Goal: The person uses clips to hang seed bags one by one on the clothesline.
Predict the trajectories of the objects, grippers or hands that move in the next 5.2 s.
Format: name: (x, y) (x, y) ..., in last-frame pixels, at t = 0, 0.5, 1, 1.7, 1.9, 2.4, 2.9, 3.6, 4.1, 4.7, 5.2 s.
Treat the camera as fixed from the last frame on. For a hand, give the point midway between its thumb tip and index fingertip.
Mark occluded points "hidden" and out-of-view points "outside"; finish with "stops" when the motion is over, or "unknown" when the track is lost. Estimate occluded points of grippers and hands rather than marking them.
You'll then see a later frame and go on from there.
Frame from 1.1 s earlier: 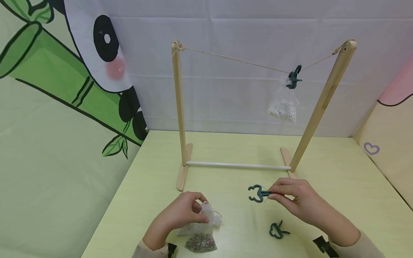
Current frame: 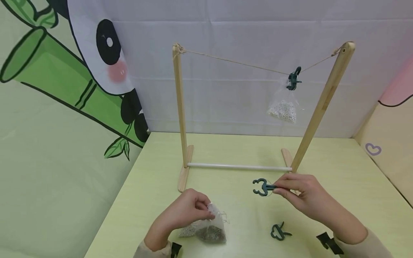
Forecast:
green plastic clip: (264, 187) (265, 180) (266, 172) (266, 158) (267, 152) (267, 136) (263, 114) (264, 93) (267, 76) (267, 62) (262, 66)
clear bag of dark seeds: (212, 226) (222, 205) (225, 195) (228, 176) (229, 173) (230, 161) (229, 147) (235, 129) (239, 121) (239, 110) (239, 104)
left hand: (207, 215) (215, 196) (219, 184) (222, 165) (224, 161) (225, 148) (226, 135) (231, 115) (235, 105) (235, 94) (236, 87)
right hand: (267, 191) (269, 184) (269, 177) (268, 163) (270, 157) (271, 140) (268, 119) (270, 96) (273, 79) (271, 65) (267, 68)

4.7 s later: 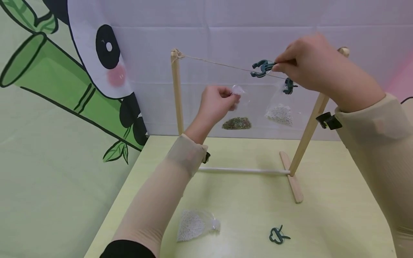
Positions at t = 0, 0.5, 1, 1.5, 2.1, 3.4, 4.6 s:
green plastic clip: (264, 67) (260, 71) (257, 76) (255, 81) stops
clear bag of dark seeds: (237, 113) (238, 107) (240, 104) (242, 106) (243, 109) (251, 109) (251, 109)
left hand: (233, 97) (234, 91) (237, 87) (239, 87) (239, 91) (230, 102) (222, 131)
right hand: (268, 70) (264, 72) (260, 76) (256, 80) (253, 86) (270, 86) (291, 125)

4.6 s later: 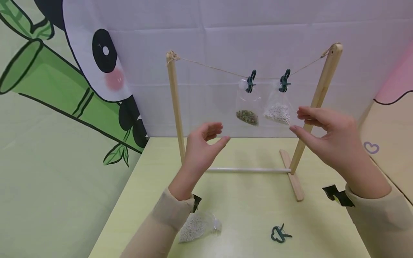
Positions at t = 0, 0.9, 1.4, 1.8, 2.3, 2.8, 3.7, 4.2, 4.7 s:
left hand: (220, 131) (220, 151) (220, 160) (226, 168) (241, 181) (246, 187) (257, 198) (263, 203) (263, 204)
right hand: (288, 122) (286, 145) (275, 162) (272, 170) (267, 190) (271, 207) (275, 229) (277, 231) (276, 227)

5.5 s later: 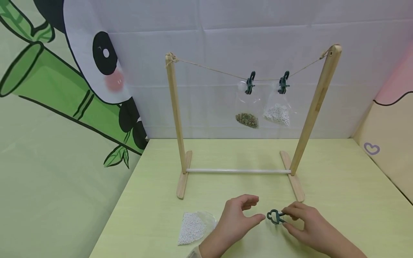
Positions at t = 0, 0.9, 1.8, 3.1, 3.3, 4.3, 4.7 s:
green plastic clip: (276, 217) (259, 207) (251, 205) (249, 207) (248, 206) (250, 208) (250, 210)
left hand: (257, 206) (255, 206) (247, 203) (241, 206) (237, 206) (214, 209) (210, 218)
right hand: (275, 219) (259, 210) (251, 207) (252, 209) (251, 208) (251, 210) (252, 211)

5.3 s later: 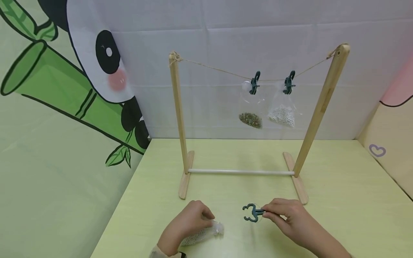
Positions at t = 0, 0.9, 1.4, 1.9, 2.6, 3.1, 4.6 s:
green plastic clip: (254, 212) (251, 190) (245, 168) (244, 147) (239, 108) (237, 86) (226, 76)
clear bag of white seeds: (203, 233) (218, 212) (212, 189) (213, 165) (213, 136) (213, 120) (217, 101)
left hand: (208, 222) (213, 199) (211, 176) (209, 152) (209, 121) (206, 104) (209, 83)
right hand: (255, 214) (253, 192) (248, 171) (248, 150) (245, 110) (241, 86) (229, 75)

